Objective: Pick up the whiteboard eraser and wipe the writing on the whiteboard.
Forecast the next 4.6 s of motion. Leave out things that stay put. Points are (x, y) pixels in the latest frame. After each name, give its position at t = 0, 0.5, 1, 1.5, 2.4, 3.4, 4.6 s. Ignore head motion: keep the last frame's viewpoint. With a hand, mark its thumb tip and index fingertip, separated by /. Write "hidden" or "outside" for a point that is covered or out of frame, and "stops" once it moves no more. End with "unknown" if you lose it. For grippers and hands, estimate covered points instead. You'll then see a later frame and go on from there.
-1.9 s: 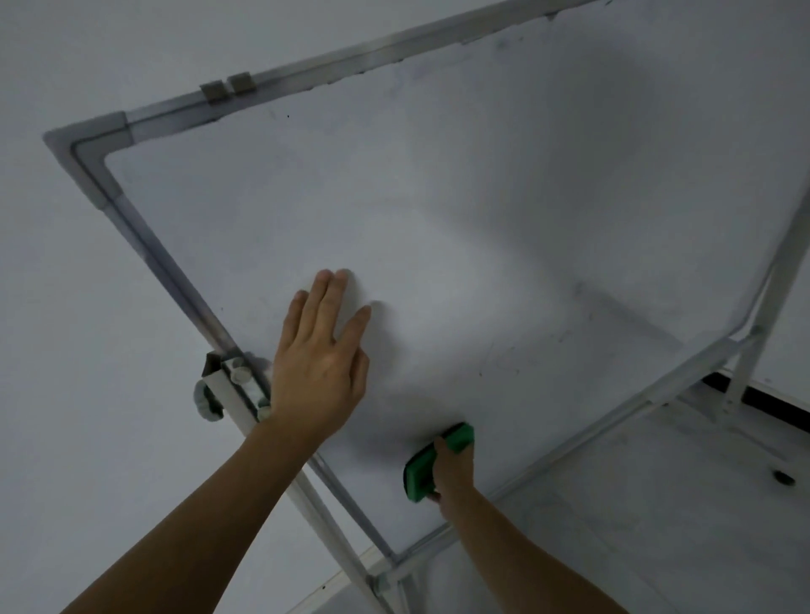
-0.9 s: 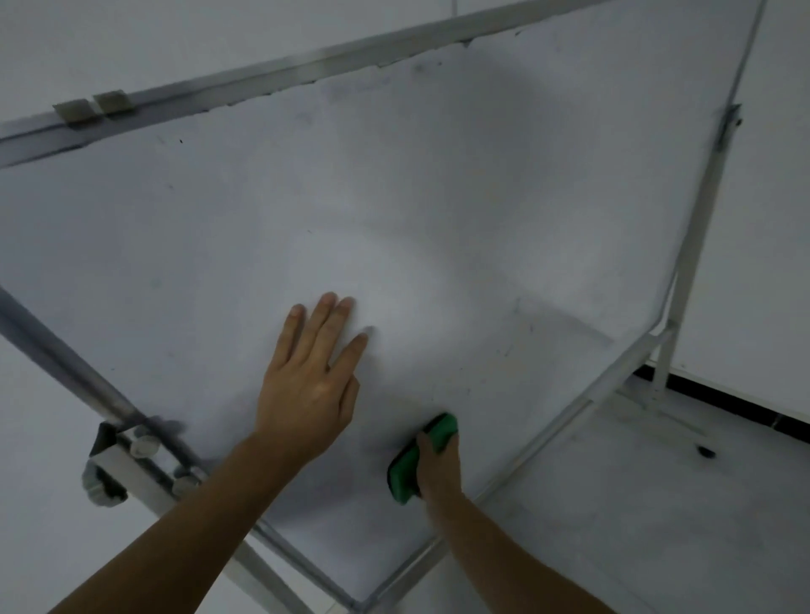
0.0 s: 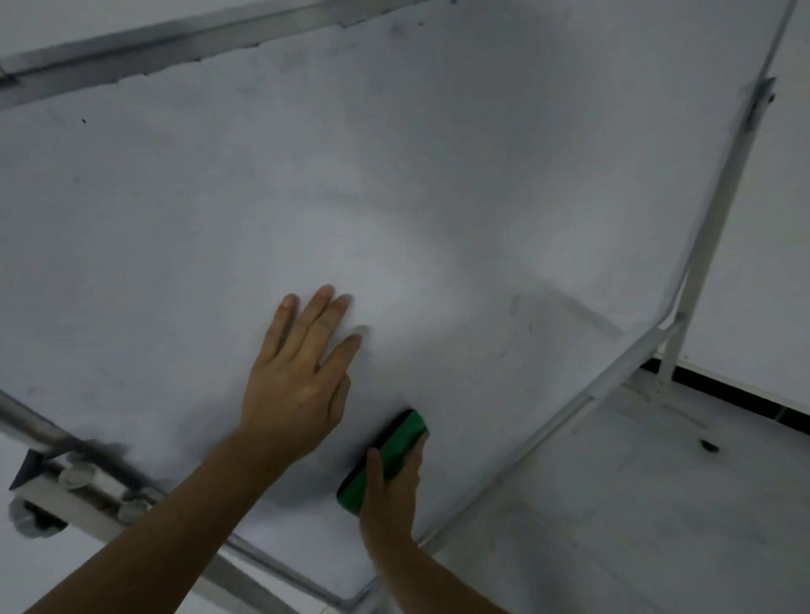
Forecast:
green and black whiteboard eraser: (382, 460) (359, 468) (360, 462) (434, 435) (486, 390) (533, 340) (388, 350)
left hand: (329, 356)/(350, 330) (325, 341)/(342, 319) (306, 342)/(325, 316) (364, 318)/(380, 293) (444, 283)/(447, 271) (461, 277)/(468, 258) (219, 363)/(230, 322)
right hand: (375, 445)/(427, 427) (334, 475)/(401, 432) (337, 467)/(400, 426) (432, 417)/(468, 415) (487, 377)/(521, 375) (531, 334)/(566, 326) (400, 375)/(394, 336)

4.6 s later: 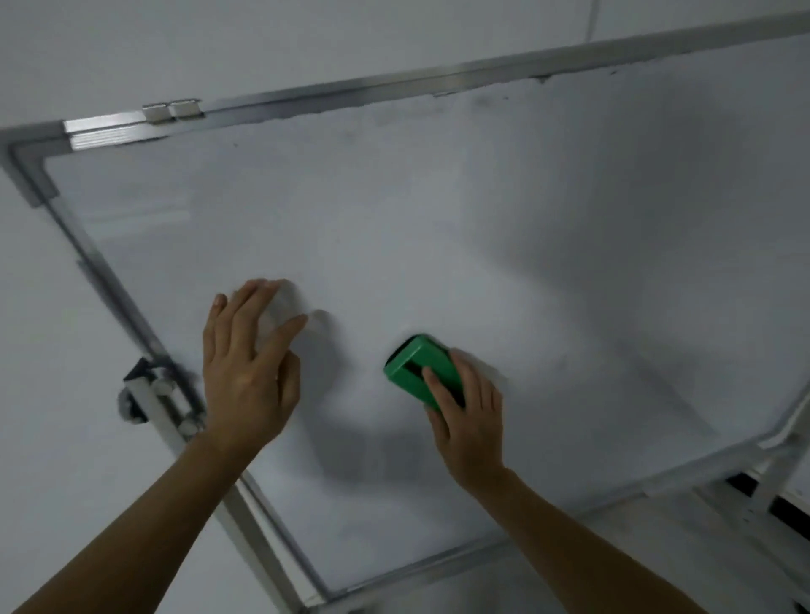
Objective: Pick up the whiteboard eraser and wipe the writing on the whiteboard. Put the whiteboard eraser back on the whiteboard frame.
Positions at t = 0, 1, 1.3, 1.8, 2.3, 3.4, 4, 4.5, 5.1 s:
whiteboard on wheeled stand: (487, 304) (487, 304) (487, 304) (487, 304) (487, 304) (527, 314) (536, 406) (491, 542) (445, 381)
left hand: (280, 341)/(296, 310) (137, 394)/(142, 393) (201, 346)/(222, 347) (214, 233)/(174, 234) (235, 202)/(171, 201) (201, 587)/(200, 545) outside unknown
right hand: (428, 398)/(431, 361) (303, 488)/(303, 437) (262, 481)/(278, 407) (306, 390)/(321, 367) (275, 340)/(306, 361) outside/(357, 592) outside outside outside

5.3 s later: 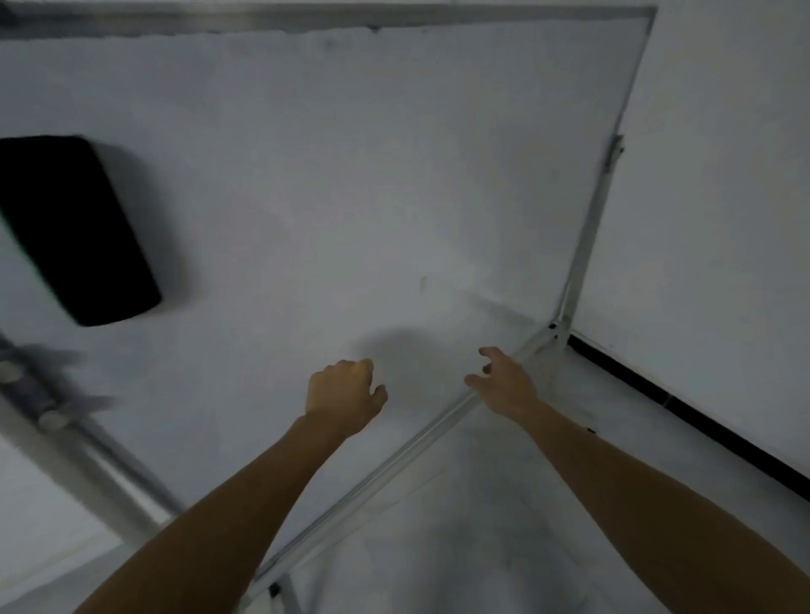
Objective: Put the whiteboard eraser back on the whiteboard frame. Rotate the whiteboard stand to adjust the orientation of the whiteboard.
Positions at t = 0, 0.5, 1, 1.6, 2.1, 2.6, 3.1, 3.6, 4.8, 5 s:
whiteboard on wheeled stand: (361, 247) (361, 247) (361, 247) (545, 153) (569, 162) (511, 183) (401, 226) (171, 317) hidden hidden
left hand: (384, 381)/(363, 383) (598, 265)/(580, 261) (619, 192)/(606, 191) (630, 151)/(618, 147) (608, 152)/(594, 155) (525, 167)/(505, 152) (426, 208)/(387, 191) (273, 269)/(167, 266) unknown
right hand: (465, 376)/(481, 352) (680, 301)/(681, 279) (645, 239)/(647, 230) (608, 215)/(589, 201) (585, 226)/(568, 220) (529, 261)/(506, 255) (453, 309)/(433, 310) (334, 382)/(312, 380) outside unknown

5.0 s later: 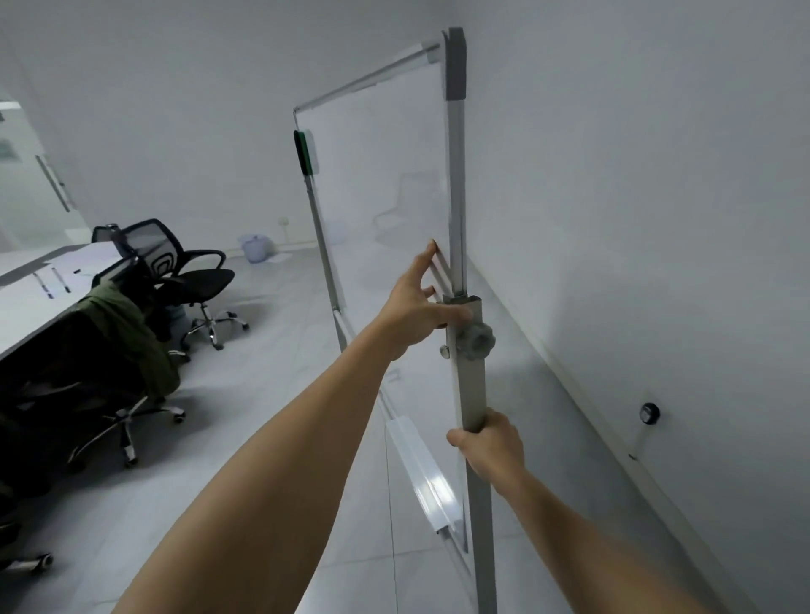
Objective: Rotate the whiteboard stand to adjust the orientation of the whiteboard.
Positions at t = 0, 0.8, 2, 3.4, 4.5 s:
whiteboard on wheeled stand: (380, 247) (344, 198) (329, 173) (353, 152) (364, 148)
left hand: (471, 315)/(435, 246) (373, 213)/(358, 187) (347, 174)/(342, 177) (387, 150)/(382, 151) (405, 142)/(406, 141)
right hand: (448, 434)/(460, 423) (367, 282)/(376, 280) (347, 226)/(357, 227) (387, 187)/(395, 188) (410, 170)/(414, 170)

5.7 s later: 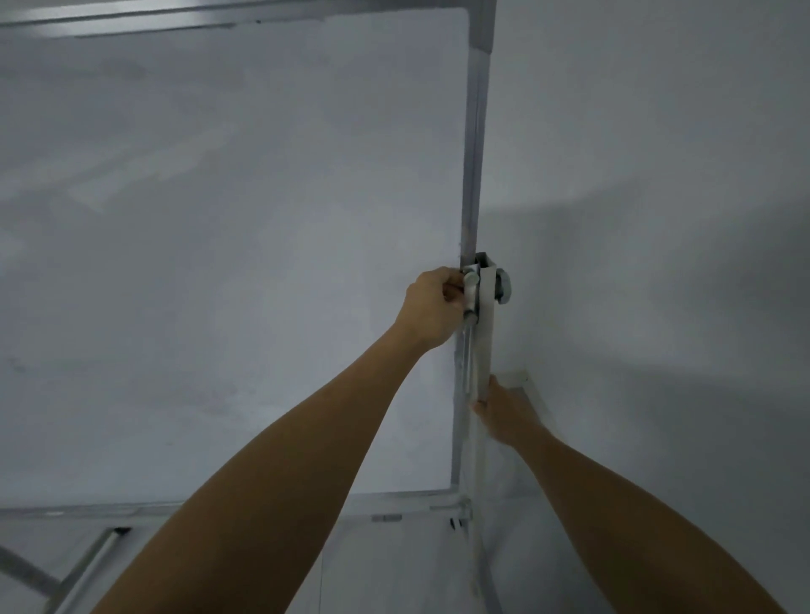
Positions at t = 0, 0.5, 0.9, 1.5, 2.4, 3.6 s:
whiteboard on wheeled stand: (209, 272) (201, 286) (201, 286) (201, 286) outside outside
left hand: (455, 300)/(466, 289) (309, 373)/(313, 364) outside outside outside outside
right hand: (473, 399)/(481, 386) (385, 453)/(414, 465) (134, 494)/(171, 499) outside outside outside

